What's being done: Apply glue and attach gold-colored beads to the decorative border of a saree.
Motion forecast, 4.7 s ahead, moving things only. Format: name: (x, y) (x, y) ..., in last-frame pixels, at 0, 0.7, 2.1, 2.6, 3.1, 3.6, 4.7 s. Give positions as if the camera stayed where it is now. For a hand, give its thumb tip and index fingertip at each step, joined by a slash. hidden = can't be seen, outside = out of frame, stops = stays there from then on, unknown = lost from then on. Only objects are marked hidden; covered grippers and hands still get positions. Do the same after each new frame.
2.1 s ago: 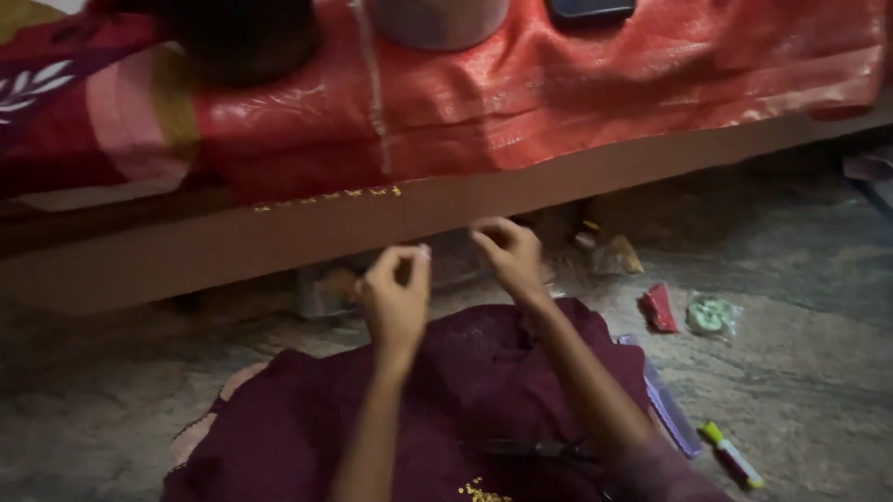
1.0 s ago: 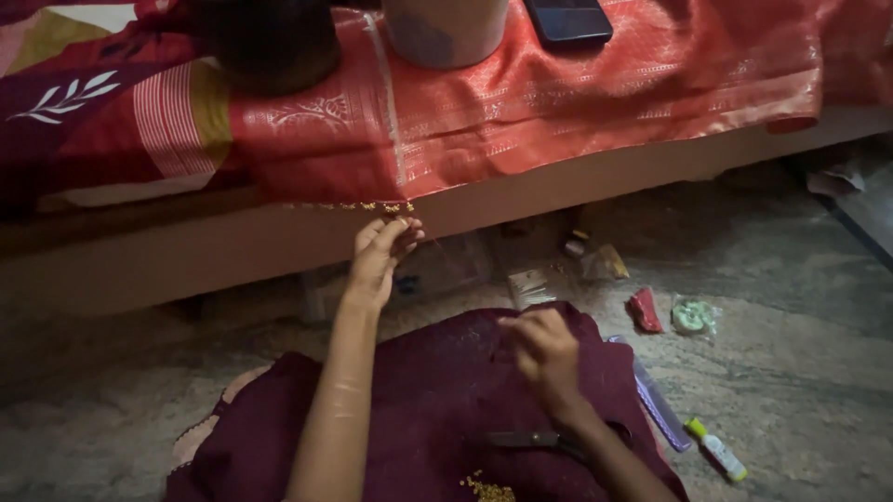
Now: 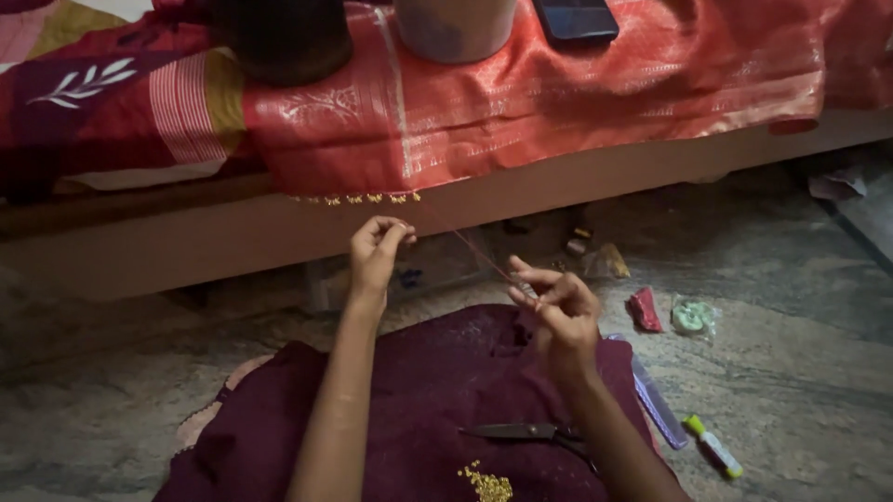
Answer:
needle with red thread: (513, 283) (469, 246) (436, 245) (431, 244) (429, 247) (425, 248) hidden
left hand: (401, 228)/(408, 231) (422, 403)/(427, 407) (431, 422)/(435, 418) (425, 426)/(431, 432) (441, 427)/(437, 430) (436, 399)/(442, 413) (445, 395)/(447, 411)
right hand: (535, 298)/(540, 302) (474, 253)/(479, 251) (438, 254)/(444, 254) (433, 252)/(440, 253) (430, 255)/(436, 255) (426, 255)/(432, 256) unknown

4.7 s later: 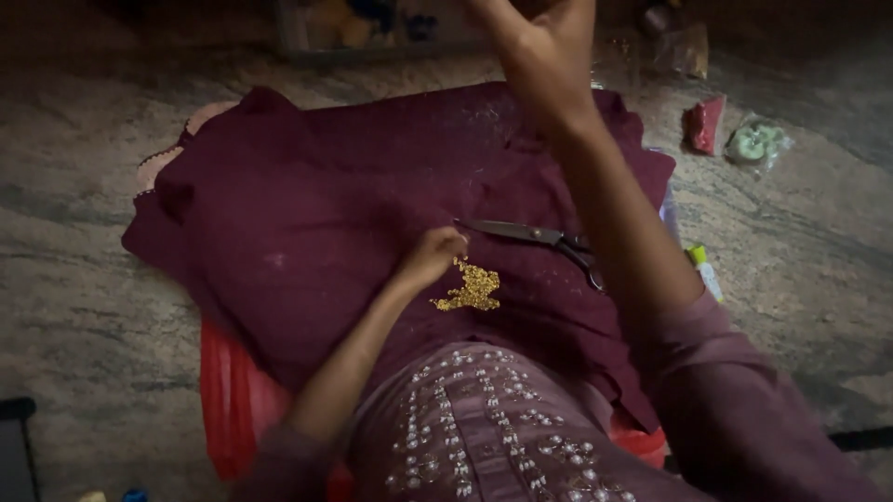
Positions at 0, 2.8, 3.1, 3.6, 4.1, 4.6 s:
small bunch of gold beads: (459, 259) hidden (381, 71) outside stops
left hand: (458, 238)/(458, 254) (447, 188)/(445, 197) (365, 40)/(377, 58) outside outside outside

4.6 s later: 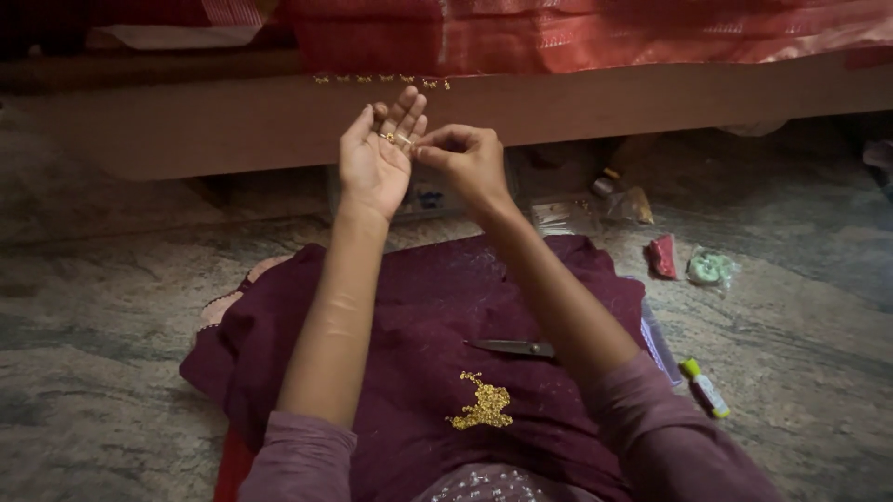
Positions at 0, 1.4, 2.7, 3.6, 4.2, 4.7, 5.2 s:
small bunch of gold beads: (392, 138) (396, 142) (413, 135) (413, 139) stops
left hand: (368, 105)/(380, 109) (370, 105)/(383, 108) (390, 113)/(410, 107) (390, 116)/(413, 113) (393, 123)/(412, 120) stops

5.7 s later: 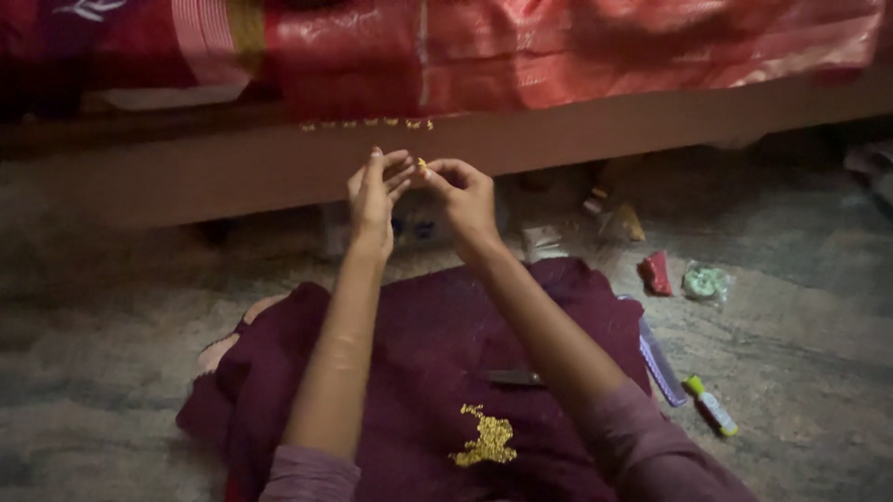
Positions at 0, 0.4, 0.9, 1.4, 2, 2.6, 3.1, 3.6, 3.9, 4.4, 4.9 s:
needle with red thread: (421, 165) (448, 165) (444, 158) (441, 156) (437, 151) (441, 153) stops
small bunch of gold beads: (421, 166) (448, 165) (445, 158) (442, 156) stops
left hand: (377, 149)/(410, 154) (418, 144)/(418, 144) (430, 152)/(429, 154) (424, 149)/(426, 148) (420, 146)/(425, 149) (424, 145)/(427, 139) (429, 147)/(429, 140) (428, 144)/(420, 147) (427, 143)/(416, 144) (397, 139)/(408, 136) (429, 151)/(427, 147)
right hand: (425, 172)/(422, 169) (453, 176)/(451, 170) (451, 168)/(449, 163) (447, 165)/(445, 161) (443, 159)/(439, 155) (443, 163)/(442, 156) stops

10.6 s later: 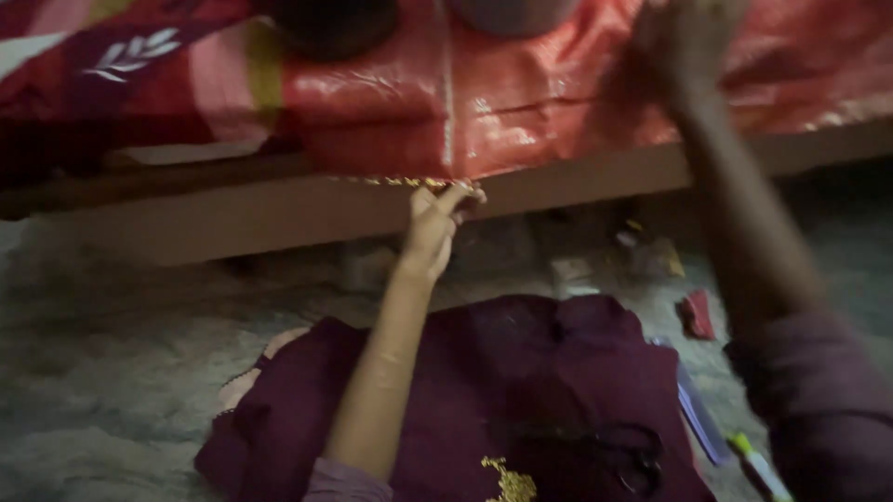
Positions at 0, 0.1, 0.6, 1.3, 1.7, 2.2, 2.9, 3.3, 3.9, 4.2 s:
needle with red thread: hidden hidden (463, 175) (469, 165) (520, 142) (633, 132) (543, 159) (529, 164) (512, 181) (499, 192)
left hand: (465, 181)/(471, 186) (461, 177)/(467, 182) (456, 172)/(458, 169) (454, 169)/(464, 164) (446, 178)/(456, 178) (439, 180)/(450, 183) (462, 197)/(471, 195) (464, 207)/(463, 202) (461, 212)/(462, 206) (463, 218)/(465, 212)
right hand: (628, 27)/(644, 2) (600, 71)/(609, 58) (467, 177)/(471, 164) (473, 168)/(478, 169) (524, 136)/(518, 142) (653, 113)/(643, 117) (564, 151)/(575, 143) (535, 166)/(533, 159) (517, 184)/(512, 176) (512, 196)/(503, 189)

